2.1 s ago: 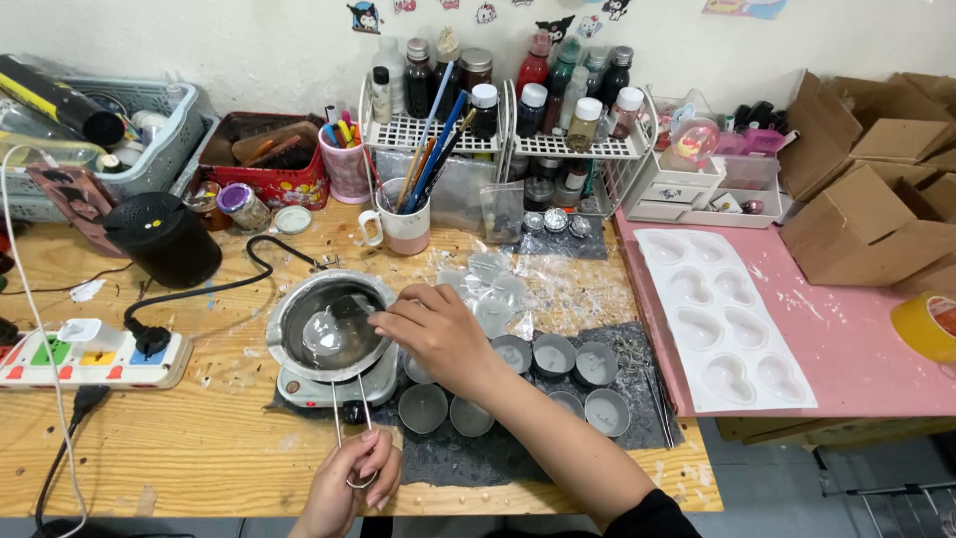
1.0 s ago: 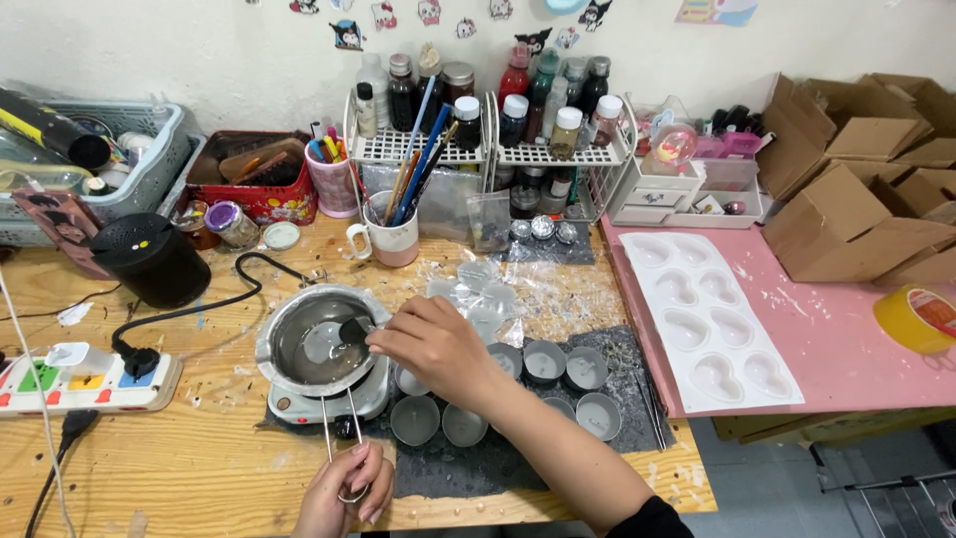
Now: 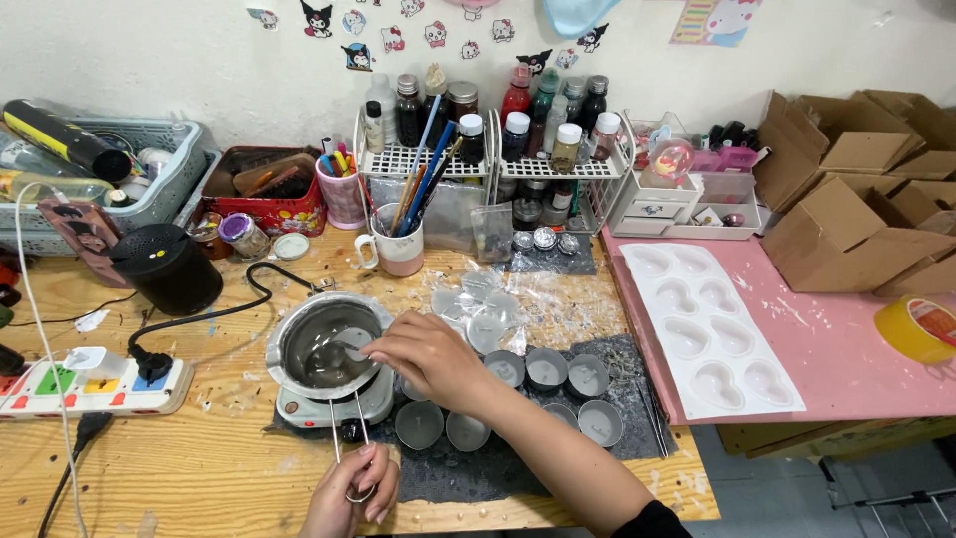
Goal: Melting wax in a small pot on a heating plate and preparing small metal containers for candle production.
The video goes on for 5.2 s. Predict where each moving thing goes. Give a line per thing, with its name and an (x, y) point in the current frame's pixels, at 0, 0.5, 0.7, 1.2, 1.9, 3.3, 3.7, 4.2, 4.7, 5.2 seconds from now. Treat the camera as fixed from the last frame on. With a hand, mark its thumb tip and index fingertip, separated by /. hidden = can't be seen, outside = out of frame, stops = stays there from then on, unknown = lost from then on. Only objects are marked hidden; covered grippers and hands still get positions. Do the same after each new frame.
metal spoon: (363, 353) (359, 332) (366, 355) (366, 334) (368, 346) (373, 340) (371, 334) (382, 358) (386, 339) (396, 343)
left hand: (365, 442)/(364, 483) (366, 443)/(366, 482) (365, 441)/(369, 476) (365, 431)/(386, 427) (387, 420)/(405, 433) (391, 431)/(408, 453) stops
right hand: (376, 362)/(368, 350) (384, 354)/(372, 340) (384, 362)/(371, 349) (384, 358)/(373, 342) (391, 365)/(373, 348) (389, 354)/(387, 343) (388, 348)/(385, 339) (392, 353)/(391, 346) (413, 317)/(403, 321) (428, 306)/(418, 315)

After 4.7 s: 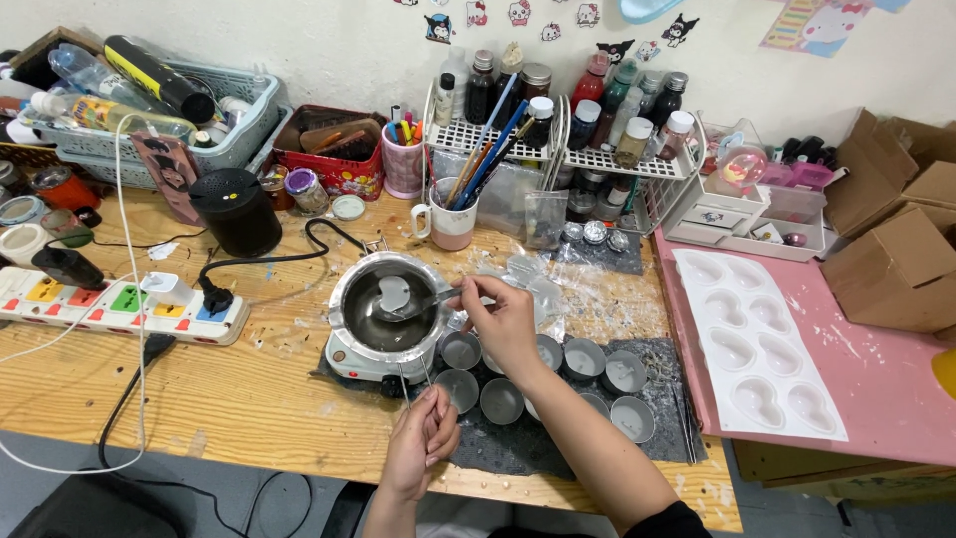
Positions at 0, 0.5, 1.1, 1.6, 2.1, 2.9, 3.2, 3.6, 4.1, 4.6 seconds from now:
right hand: (464, 282)/(453, 286) (480, 274)/(468, 282) (477, 276)/(465, 281) (475, 279)/(464, 281) (470, 283)/(462, 278) (472, 276)/(460, 276) (448, 310)/(446, 297) (449, 325)/(438, 310) (454, 302)/(449, 297) (475, 279)/(460, 290)

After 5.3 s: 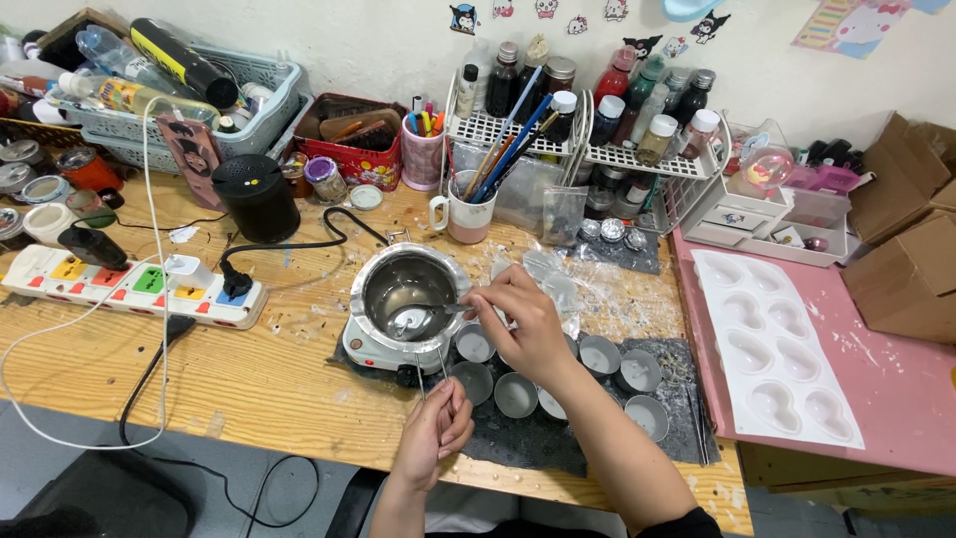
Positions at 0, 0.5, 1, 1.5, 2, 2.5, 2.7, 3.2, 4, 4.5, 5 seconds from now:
metal spoon: (448, 309) (448, 320) (446, 325) (447, 327) (447, 326) (455, 311) (460, 301) (689, 357) (675, 366) (471, 325) (454, 336)
right hand: (473, 301)/(465, 297) (468, 322)/(462, 316) (462, 332)/(463, 326) (462, 337)/(461, 331) (461, 338)/(462, 332) (474, 316)/(467, 310) (498, 280)/(488, 283) (762, 387)/(743, 376) (741, 412)/(734, 395) (495, 344)/(492, 332) (479, 318)/(477, 313)

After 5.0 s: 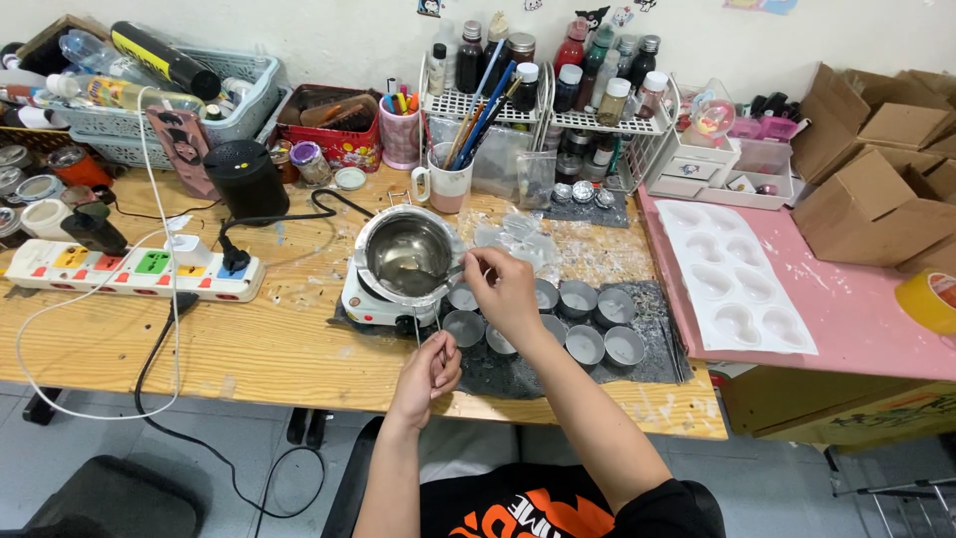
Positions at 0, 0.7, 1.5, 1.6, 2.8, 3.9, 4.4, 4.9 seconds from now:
metal spoon: (447, 279) (455, 256) (438, 238) (439, 235) (439, 238) (446, 246) (454, 259) (454, 250)
right hand: (468, 261)/(466, 258) (479, 244)/(472, 244) (460, 260)/(453, 245) (461, 256)/(453, 241) (461, 253)/(454, 241) (470, 251)/(469, 242) (487, 243)/(476, 247) (488, 248)/(481, 244)

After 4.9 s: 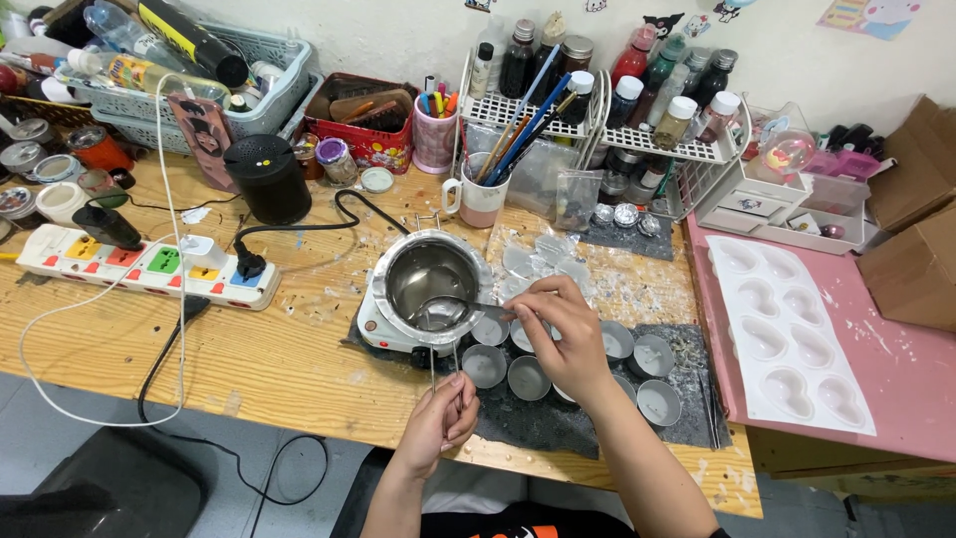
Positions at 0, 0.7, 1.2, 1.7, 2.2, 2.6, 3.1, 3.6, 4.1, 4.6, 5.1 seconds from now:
small steel melting pot with wire handle: (432, 287) (430, 287) (430, 288) (429, 287) (428, 284) (423, 283) (419, 276) stops
metal spoon: (478, 308) (481, 320) (480, 324) (480, 324) (474, 304) (559, 302) (748, 358) (678, 319) (463, 277) (460, 264) (460, 264)
clear plastic wrapper: hidden hidden hidden hidden hidden hidden hidden hidden (531, 253) (531, 253) (551, 236)
left hand: (455, 374)/(463, 402) (454, 374)/(463, 401) (453, 374)/(462, 401) (452, 374)/(460, 401) (455, 372)/(464, 399) (450, 372)/(460, 395) (434, 363)/(451, 384) (431, 370)/(461, 364) (429, 374)/(460, 361) (432, 373)/(462, 362) (435, 389)/(464, 372)
right hand: (516, 309)/(509, 303) (508, 341)/(505, 330) (511, 350)/(505, 339) (511, 353)/(504, 343) (528, 283)/(516, 286) (619, 299)/(605, 296) (804, 390)/(793, 381) (734, 359)/(723, 345) (500, 260)/(491, 255) (527, 257)/(507, 211) (556, 248)/(549, 233)

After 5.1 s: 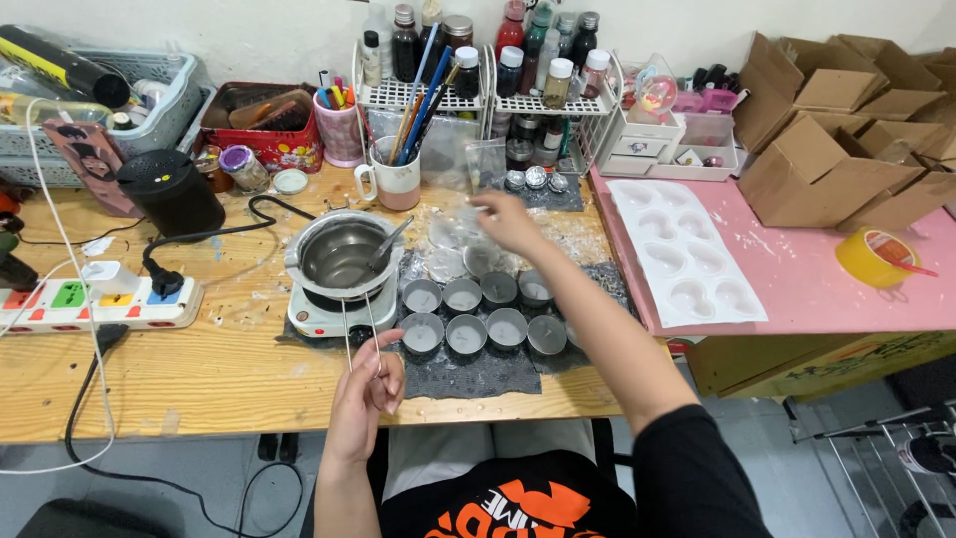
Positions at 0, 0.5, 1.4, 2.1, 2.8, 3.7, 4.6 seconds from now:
small round metal tin: (535, 287) (535, 287) (535, 287) (535, 287) (489, 222) (338, 244) (338, 244)
clear plastic wrapper: (466, 202) (552, 240) (557, 242) (556, 249) hidden (535, 222) (535, 222)
left hand: (374, 353)/(401, 336) (507, 388)/(509, 362) (551, 265)/(538, 241) (536, 257)/(537, 241) (504, 334)/(501, 300) (479, 333)/(485, 313) (329, 396)/(398, 312)
right hand: (477, 216)/(468, 203) (576, 247)/(579, 230) (569, 248)/(564, 216) (560, 250)/(553, 232) (494, 255)/(482, 204) (375, 255)/(378, 237) (398, 215)/(386, 212)

